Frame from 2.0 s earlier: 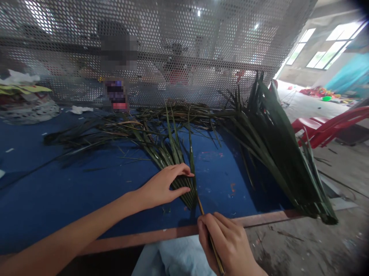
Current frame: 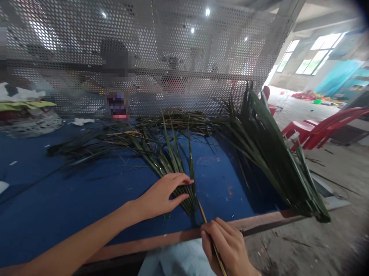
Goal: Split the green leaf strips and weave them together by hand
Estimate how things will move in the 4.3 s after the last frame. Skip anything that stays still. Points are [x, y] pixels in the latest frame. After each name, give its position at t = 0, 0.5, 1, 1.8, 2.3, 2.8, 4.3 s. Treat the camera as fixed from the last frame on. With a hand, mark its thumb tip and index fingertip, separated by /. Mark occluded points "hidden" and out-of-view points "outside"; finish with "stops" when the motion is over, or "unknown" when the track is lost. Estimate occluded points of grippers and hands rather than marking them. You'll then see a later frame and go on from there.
thin wooden-handled craft knife: [211, 238] [207, 229] [208, 230] [223, 241] [206, 233] [206, 214] [198, 223]
small fan-shaped palm leaf section: [175, 170] [174, 170] [174, 170] [172, 171] [170, 168] stops
left hand: [188, 195]/[194, 184] [189, 195]/[194, 183] [189, 196]/[194, 183] [187, 194]/[195, 182] [185, 200]/[188, 184] [179, 200]/[187, 184] [181, 201]/[189, 185]
right hand: [209, 232]/[203, 238] [201, 223]/[196, 227] [202, 223]/[197, 230] [215, 233]/[212, 242] [198, 227]/[195, 232] [199, 216]/[193, 210] [192, 215]/[189, 227]

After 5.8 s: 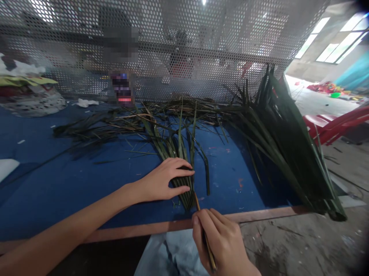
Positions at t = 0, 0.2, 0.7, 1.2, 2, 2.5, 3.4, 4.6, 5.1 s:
thin wooden-handled craft knife: [204, 229] [202, 238] [204, 236] [203, 229] [205, 243] [213, 249] [208, 224] [207, 242] [225, 241]
narrow green leaf strip: [192, 153] [192, 153] [193, 153] [193, 153] [193, 154] [193, 153] [196, 155] [196, 156] [199, 160]
right hand: [198, 222]/[196, 234] [198, 227]/[197, 242] [198, 225]/[199, 241] [198, 222]/[195, 232] [200, 240]/[200, 253] [210, 249]/[208, 261] [199, 224]/[194, 219] [199, 232]/[201, 246] [214, 230]/[213, 243]

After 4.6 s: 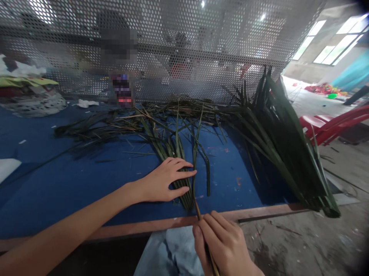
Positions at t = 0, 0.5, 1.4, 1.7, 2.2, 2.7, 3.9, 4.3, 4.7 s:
thin wooden-handled craft knife: [206, 238] [223, 237] [208, 203] [202, 193] [208, 186] [198, 180] [198, 182] [197, 185] [198, 189]
left hand: [188, 189]/[200, 174] [190, 188]/[206, 174] [178, 181]/[189, 178] [176, 182]/[186, 177] [176, 183]/[192, 169] [176, 184]/[189, 172] [177, 185]/[189, 163] stops
right hand: [198, 228]/[200, 242] [212, 226]/[212, 238] [199, 196]/[201, 209] [194, 186]/[196, 199] [199, 180]/[203, 192] [191, 175]/[191, 185] [191, 178]/[192, 188] [191, 181]/[190, 191] [192, 185]/[191, 195]

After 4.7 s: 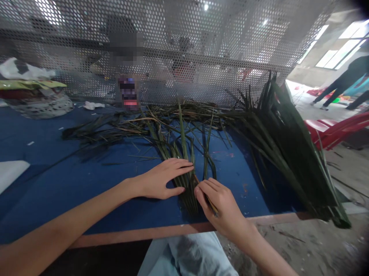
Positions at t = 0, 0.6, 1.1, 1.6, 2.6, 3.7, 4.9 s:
thin wooden-handled craft knife: [206, 195] [207, 203] [208, 210] [210, 211] [211, 209] [211, 226] [215, 250]
left hand: [184, 191]/[197, 170] [186, 191]/[197, 169] [186, 191]/[198, 169] [185, 191]/[198, 174] [184, 190]/[194, 192] [185, 190]/[200, 185] [185, 190]/[201, 186]
right hand: [199, 190]/[198, 201] [201, 197]/[199, 209] [201, 203]/[200, 215] [202, 206]/[202, 218] [204, 204]/[204, 217] [203, 218]/[201, 232] [207, 240]/[204, 252]

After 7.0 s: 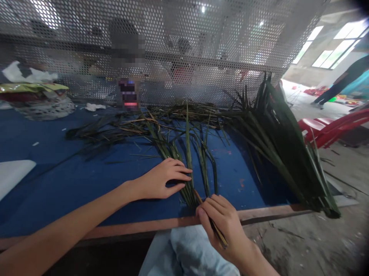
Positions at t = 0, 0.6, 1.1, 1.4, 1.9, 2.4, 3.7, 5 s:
thin wooden-handled craft knife: [210, 219] [205, 220] [206, 226] [208, 231] [213, 233] [216, 247] [213, 231] [208, 221]
left hand: [183, 185]/[194, 183] [184, 185]/[194, 183] [184, 185]/[194, 184] [184, 185]/[194, 184] [184, 185]/[195, 184] [184, 185]/[195, 184] [180, 186]/[195, 192] [186, 186]/[193, 189]
right hand: [202, 210]/[200, 221] [198, 212]/[199, 224] [199, 217]/[199, 229] [199, 221]/[202, 235] [204, 225]/[207, 238] [209, 240]/[208, 253] [205, 223]/[207, 235] [201, 215]/[202, 227]

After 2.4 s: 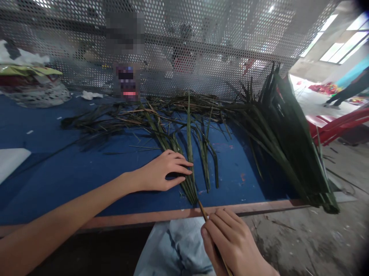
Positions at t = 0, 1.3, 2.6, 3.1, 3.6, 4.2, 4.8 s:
thin wooden-handled craft knife: [214, 238] [212, 224] [208, 213] [206, 218] [205, 228] [206, 227] [202, 228]
left hand: [184, 178]/[194, 177] [180, 179]/[195, 185] [185, 179]/[193, 182] [185, 179]/[194, 182] [185, 180]/[197, 181] [184, 199]/[194, 185] [184, 178]/[180, 177]
right hand: [208, 232]/[207, 245] [204, 216]/[206, 227] [200, 208]/[201, 219] [199, 209]/[198, 221] [198, 216]/[199, 228] [198, 217]/[199, 229] [192, 216]/[196, 228]

